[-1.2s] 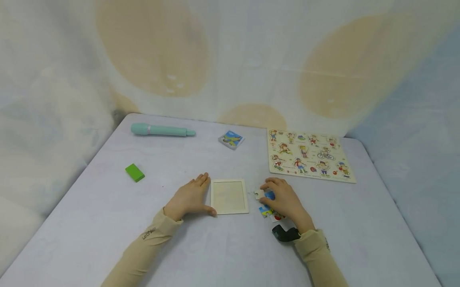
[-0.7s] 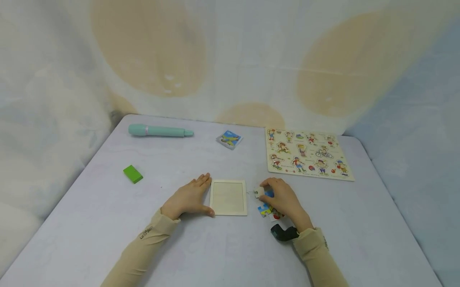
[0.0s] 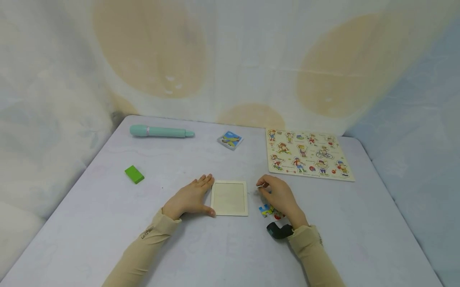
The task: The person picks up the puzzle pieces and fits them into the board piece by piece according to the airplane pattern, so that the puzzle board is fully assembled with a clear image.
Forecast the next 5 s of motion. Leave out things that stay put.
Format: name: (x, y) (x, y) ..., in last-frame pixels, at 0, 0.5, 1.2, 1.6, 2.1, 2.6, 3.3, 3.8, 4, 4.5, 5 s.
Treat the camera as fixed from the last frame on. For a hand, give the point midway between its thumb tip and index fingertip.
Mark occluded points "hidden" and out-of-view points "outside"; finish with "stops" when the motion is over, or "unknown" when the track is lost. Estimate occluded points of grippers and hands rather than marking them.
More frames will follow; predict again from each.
blue cloud corner puzzle piece: (260, 186) (244, 183) (226, 186) (223, 185) (221, 190) stops
right hand: (259, 188) (246, 185) (228, 187) (226, 186) (220, 194) (217, 191) (221, 189) (233, 184) (249, 182) (275, 190) (272, 195)

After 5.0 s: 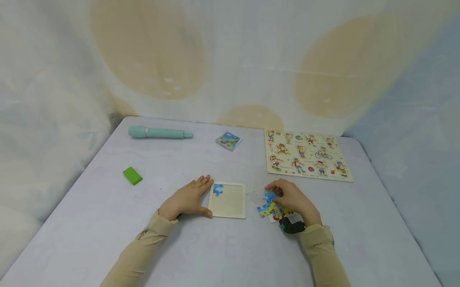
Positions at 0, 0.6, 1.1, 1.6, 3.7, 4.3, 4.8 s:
blue sky edge puzzle piece: (270, 195) (268, 186) (240, 183) (231, 185) (227, 188) stops
right hand: (271, 196) (270, 186) (245, 182) (233, 184) (227, 189) (238, 186) (267, 179)

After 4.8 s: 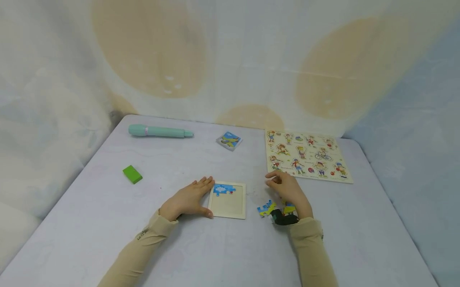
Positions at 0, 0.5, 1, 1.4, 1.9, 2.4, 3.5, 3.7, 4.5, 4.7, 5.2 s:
red airplane tail puzzle piece: (282, 194) (282, 194) (281, 193) (280, 191) (264, 188) (248, 187) (237, 190) stops
right hand: (267, 180) (281, 184) (279, 190) (279, 189) (267, 184) (251, 183) (240, 185) (240, 186) (254, 192) (259, 199) (266, 210)

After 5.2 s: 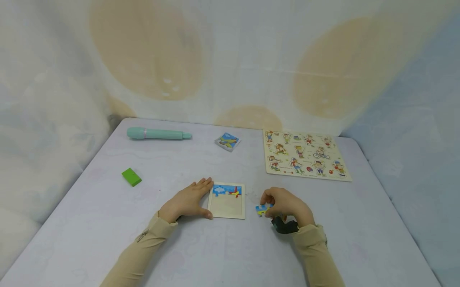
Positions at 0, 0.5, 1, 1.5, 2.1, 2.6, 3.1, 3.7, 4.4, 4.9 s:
blue and yellow airplane nose puzzle piece: (262, 210) (256, 199) (247, 192) (229, 198) (217, 199) stops
right hand: (265, 210) (261, 200) (253, 191) (232, 195) (221, 195) (221, 195) (221, 195) (226, 193) (259, 198) (274, 206)

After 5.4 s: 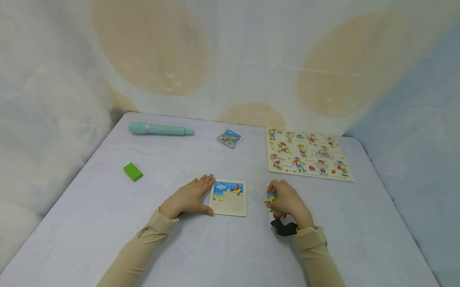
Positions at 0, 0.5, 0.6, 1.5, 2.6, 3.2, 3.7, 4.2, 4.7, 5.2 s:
yellow airplane body puzzle piece: (270, 198) (263, 191) (263, 191) (237, 196) (228, 198) stops
right hand: (269, 201) (264, 193) (264, 191) (241, 192) (232, 191) (232, 190) (246, 188) (275, 186) (289, 194) (288, 198)

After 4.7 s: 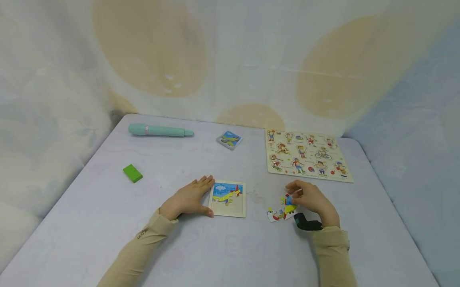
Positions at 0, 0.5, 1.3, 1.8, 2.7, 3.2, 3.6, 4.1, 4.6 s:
blue and yellow puzzle piece with red tab: (289, 200) (288, 200) (276, 193) (268, 189) (243, 195) (238, 198) stops
right hand: (289, 195) (287, 199) (278, 195) (269, 190) (246, 193) (241, 195) (239, 195) (238, 195) (251, 196)

